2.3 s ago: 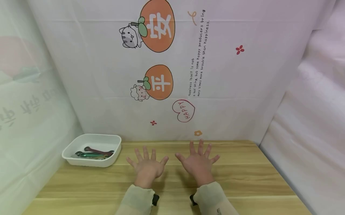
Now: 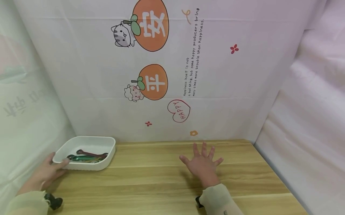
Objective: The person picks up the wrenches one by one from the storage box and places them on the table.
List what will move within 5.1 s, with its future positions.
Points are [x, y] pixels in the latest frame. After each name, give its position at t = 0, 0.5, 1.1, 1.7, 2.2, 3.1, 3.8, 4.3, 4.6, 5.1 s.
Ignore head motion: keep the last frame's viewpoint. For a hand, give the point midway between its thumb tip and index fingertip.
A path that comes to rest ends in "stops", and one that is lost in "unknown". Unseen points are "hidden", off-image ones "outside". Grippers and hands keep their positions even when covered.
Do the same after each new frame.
white plastic storage box: [85, 153] [90, 153] [104, 155] [118, 157] [119, 158] [137, 163] [152, 168] [160, 171] [162, 171] [164, 173]
red wrench: [92, 154] [96, 155] [110, 156] [123, 159] [124, 159] [140, 164] [155, 169] [162, 172] [163, 172] [166, 174]
black wrench: hidden hidden hidden hidden hidden [136, 168] [150, 171] [158, 174] [159, 175] [161, 176]
green wrench: [86, 158] [91, 159] [105, 161] [118, 163] [120, 164] [138, 169] [152, 174] [161, 177] [162, 178] [165, 179]
gold wrench: hidden hidden hidden hidden hidden [146, 171] [158, 177] [166, 180] [168, 181] [170, 182]
left hand: [66, 156] [71, 158] [86, 159] [98, 162] [100, 159] [118, 165] [133, 170] [140, 174] [142, 175] [145, 177]

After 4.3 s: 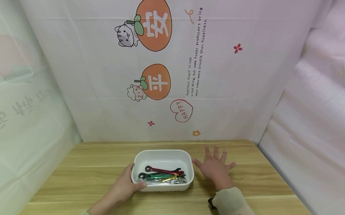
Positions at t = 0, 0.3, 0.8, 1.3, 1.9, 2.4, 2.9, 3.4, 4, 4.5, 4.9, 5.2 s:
white plastic storage box: [163, 170] [164, 171] [167, 172] [170, 174] [172, 177] stops
red wrench: [164, 171] [166, 172] [168, 173] [171, 175] [171, 178] stops
black wrench: [160, 173] [162, 174] [164, 176] [167, 177] [167, 180] stops
green wrench: [163, 176] [165, 177] [167, 179] [170, 181] [171, 184] stops
gold wrench: [169, 179] [170, 180] [172, 182] [175, 184] [176, 187] stops
large silver wrench: [159, 183] [161, 184] [163, 185] [166, 188] [167, 191] stops
left hand: [143, 174] [145, 174] [147, 176] [144, 170] [145, 172] [145, 174] [145, 174] [146, 174] [146, 174] [145, 174] [149, 159] [162, 162]
right hand: [203, 152] [202, 155] [198, 165] [200, 166] [202, 169] [202, 171] [203, 170] [203, 173] stops

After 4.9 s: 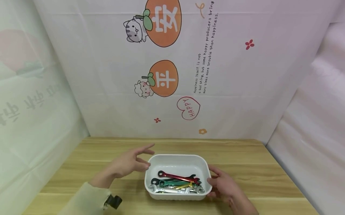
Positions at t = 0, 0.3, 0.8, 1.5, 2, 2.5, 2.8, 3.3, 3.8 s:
red wrench: [178, 177] [178, 177] [178, 177] [179, 178] [177, 178] [176, 174] [174, 167] [170, 160] [150, 152]
left hand: [156, 156] [169, 160] [182, 169] [184, 175] [183, 175] [182, 171] [181, 164] [177, 156] [156, 147]

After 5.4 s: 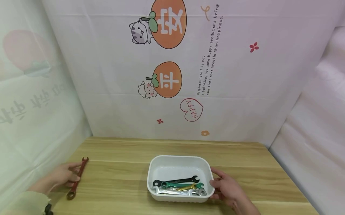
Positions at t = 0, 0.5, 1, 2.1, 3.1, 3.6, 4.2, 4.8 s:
left hand: [84, 170] [80, 173] [86, 162] [180, 170] [184, 173] [185, 175] [184, 170] [183, 173]

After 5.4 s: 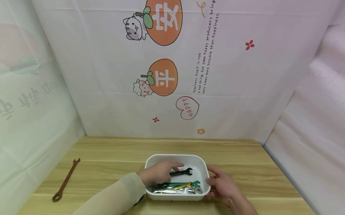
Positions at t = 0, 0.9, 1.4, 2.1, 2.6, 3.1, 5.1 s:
black wrench: [172, 174] [169, 164] [165, 158] [130, 156] [102, 175] [100, 179] [70, 182]
left hand: [180, 172] [176, 157] [170, 151] [134, 148] [106, 167] [102, 170] [90, 160]

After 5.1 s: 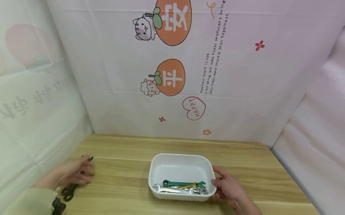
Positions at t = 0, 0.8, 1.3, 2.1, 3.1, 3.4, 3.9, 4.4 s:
green wrench: [183, 184] [183, 184] [184, 182] [185, 179] [184, 169] stops
gold wrench: [187, 187] [187, 187] [186, 184] [182, 180] [178, 172] stops
large silver wrench: [176, 191] [179, 191] [179, 188] [177, 176] [176, 167] [176, 167] [176, 168] [175, 172]
left hand: [98, 157] [176, 171] [183, 173] [185, 176] [183, 158] [183, 160] [183, 163] [184, 165]

